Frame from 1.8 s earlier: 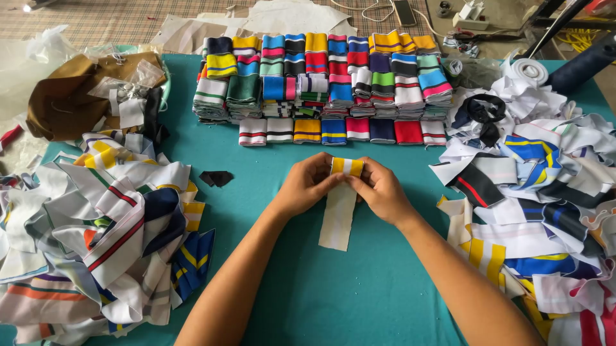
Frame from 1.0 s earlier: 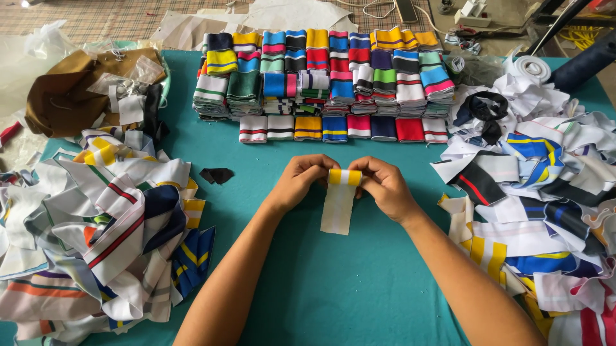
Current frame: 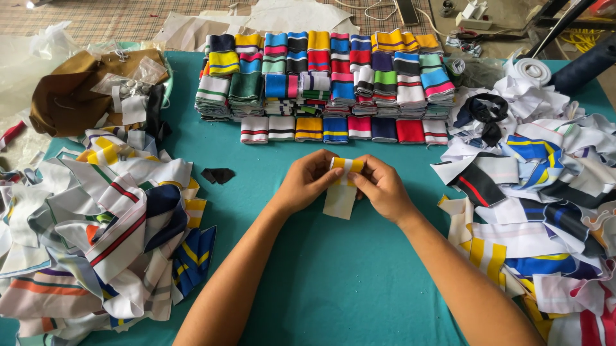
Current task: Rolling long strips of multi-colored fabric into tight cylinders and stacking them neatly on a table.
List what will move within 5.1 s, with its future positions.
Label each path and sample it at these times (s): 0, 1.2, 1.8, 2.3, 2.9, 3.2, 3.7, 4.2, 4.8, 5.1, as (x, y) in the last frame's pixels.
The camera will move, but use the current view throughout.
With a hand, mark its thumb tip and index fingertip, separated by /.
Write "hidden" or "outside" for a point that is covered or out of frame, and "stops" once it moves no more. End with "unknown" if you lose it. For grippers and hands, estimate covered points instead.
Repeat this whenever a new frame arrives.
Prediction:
yellow fabric strip with white stripe: (344, 181) (344, 182) (344, 164) (346, 183) (319, 159) (256, 125) (229, 129) (231, 127) (235, 125) (225, 132)
left hand: (346, 172)/(344, 169) (343, 179)/(347, 169) (344, 174)/(340, 173) (332, 164)/(345, 168) (319, 161)/(317, 157) (250, 120)/(246, 120) (219, 127)/(214, 123) (232, 131)/(217, 124) (231, 133)/(228, 129) (295, 162)/(297, 156)
right hand: (349, 173)/(347, 171) (357, 172)/(348, 164) (348, 176)/(347, 167) (366, 163)/(353, 166) (349, 174)/(350, 163) (347, 178)/(347, 167) stops

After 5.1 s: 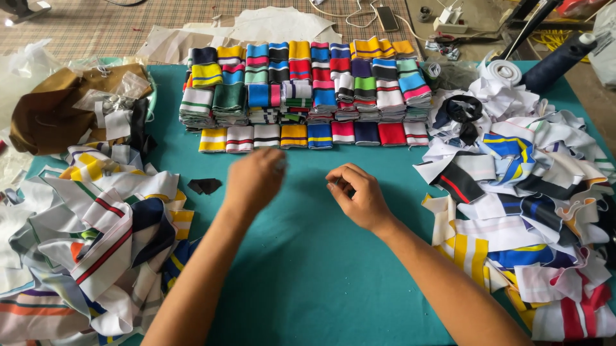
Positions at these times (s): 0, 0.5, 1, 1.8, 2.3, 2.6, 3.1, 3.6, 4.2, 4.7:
black and white fabric strip with red stripe: (458, 181) (458, 181) (456, 181) (428, 152) hidden hidden hidden hidden hidden hidden
blue fabric strip with yellow stripes: (508, 155) (508, 155) (508, 155) (508, 155) (497, 150) (454, 134) (321, 211) (249, 149) (284, 203) (259, 179)
long white fabric strip with red stripe: hidden hidden hidden hidden hidden hidden (435, 189) (321, 164) (390, 186) (357, 211)
left hand: (282, 167)/(283, 161) (303, 184)/(302, 181) (304, 185)/(304, 180) (304, 186)/(304, 181) (303, 185)/(303, 181) (303, 186)/(303, 181) (324, 210)/(332, 187) (238, 139)/(252, 146) (294, 190)/(299, 189) (268, 156)/(269, 170)
right hand: (329, 183)/(327, 181) (333, 184)/(329, 183) (456, 170)/(467, 156) (456, 135)/(453, 126) (494, 159)/(513, 152) (464, 147)/(460, 141) (325, 211)/(323, 200) (385, 169)/(378, 166) (484, 124)/(451, 129) (349, 188)/(325, 199)

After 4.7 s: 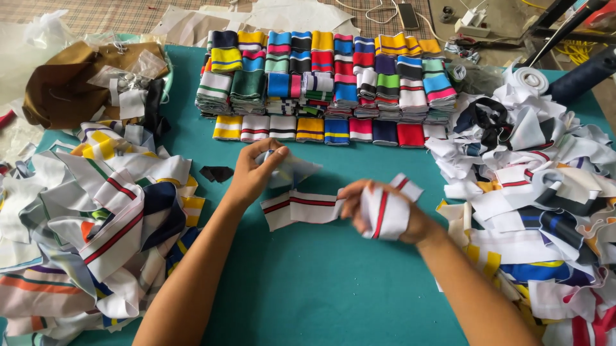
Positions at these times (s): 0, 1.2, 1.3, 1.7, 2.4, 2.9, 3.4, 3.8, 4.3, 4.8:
long white fabric strip with red stripe: (371, 210) (353, 201) stops
left hand: (287, 147)/(287, 161) (212, 115)/(206, 122) (215, 118)/(211, 126) (213, 123)/(207, 129) (248, 129)/(240, 134) (239, 125)/(231, 131) (279, 133)/(272, 138) (269, 129)/(263, 129) (262, 142)/(273, 124) (270, 140)/(276, 129)
right hand: (369, 186)/(343, 195) (459, 179)/(447, 154) (451, 160)/(447, 149) (429, 164)/(428, 154) (427, 163)/(428, 156) (430, 158)/(431, 154) stops

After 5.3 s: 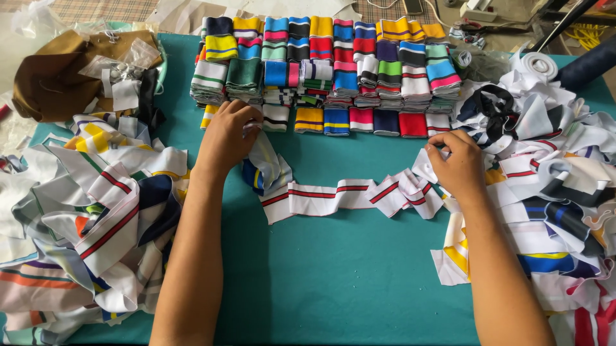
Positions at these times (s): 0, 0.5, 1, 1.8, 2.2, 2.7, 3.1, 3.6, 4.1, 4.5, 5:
left hand: (256, 131)/(264, 119) (286, 134)/(282, 125) (295, 120)/(290, 129) (321, 130)/(332, 123) (315, 138)/(328, 128) (349, 135)/(356, 123) (342, 139)/(338, 125) (317, 136)/(323, 125) (321, 137)/(322, 124) (334, 141)/(341, 128) (343, 148)/(350, 134)
right hand: (430, 147)/(431, 143) (429, 147)/(431, 144) (428, 148)/(430, 144) (428, 147)/(430, 144) (428, 147)/(430, 144) (427, 148)/(430, 143) (428, 149)/(432, 145) (359, 129)/(355, 123) (349, 129)/(346, 130) (385, 138)/(379, 124) (392, 132)/(380, 119)

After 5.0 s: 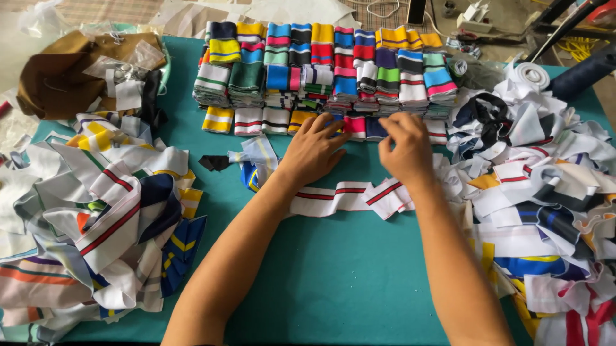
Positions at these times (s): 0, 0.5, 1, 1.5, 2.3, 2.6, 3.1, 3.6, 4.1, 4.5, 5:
long white fabric strip with red stripe: (350, 196) (350, 196) (350, 196) (350, 196) (352, 198) (368, 164) (319, 101) (310, 120) (351, 137) (349, 136) (356, 160)
left hand: (343, 150)/(350, 137) (344, 150)/(350, 136) (346, 151)/(352, 134) (343, 150)/(351, 135) (358, 184)/(350, 169) (355, 168)/(352, 166) (186, 31)/(202, 49) (99, 32)/(108, 46) (314, 128)/(345, 69) (339, 153)/(339, 76) (366, 178)/(352, 92)
right hand: (391, 136)/(380, 123) (404, 137)/(394, 131) (433, 147)/(431, 129) (428, 142)/(423, 139) (364, 194)/(365, 182) (391, 152)/(386, 140) (440, 157)/(429, 137) (461, 151)/(454, 141) (439, 152)/(427, 132) (415, 164)/(396, 130) (370, 170)/(370, 163)

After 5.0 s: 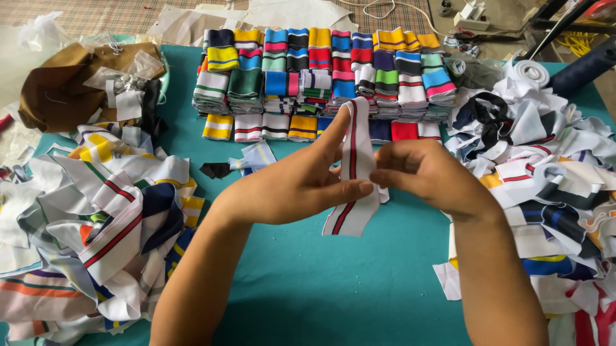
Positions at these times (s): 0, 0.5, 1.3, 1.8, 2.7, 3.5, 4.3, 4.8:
left hand: (366, 188)/(350, 101) (372, 191)/(364, 116) (364, 153)/(363, 150) (364, 146)/(364, 154) (365, 145)/(357, 156) (366, 155)/(369, 155) (366, 148)/(371, 145) (360, 146)/(361, 142)
right hand: (371, 177)/(370, 170) (375, 159)/(367, 154) (381, 140)/(366, 161) (377, 142)/(363, 156) (374, 148)/(363, 150) (382, 142)/(372, 144) (377, 142)/(371, 142) (371, 144)/(369, 141)

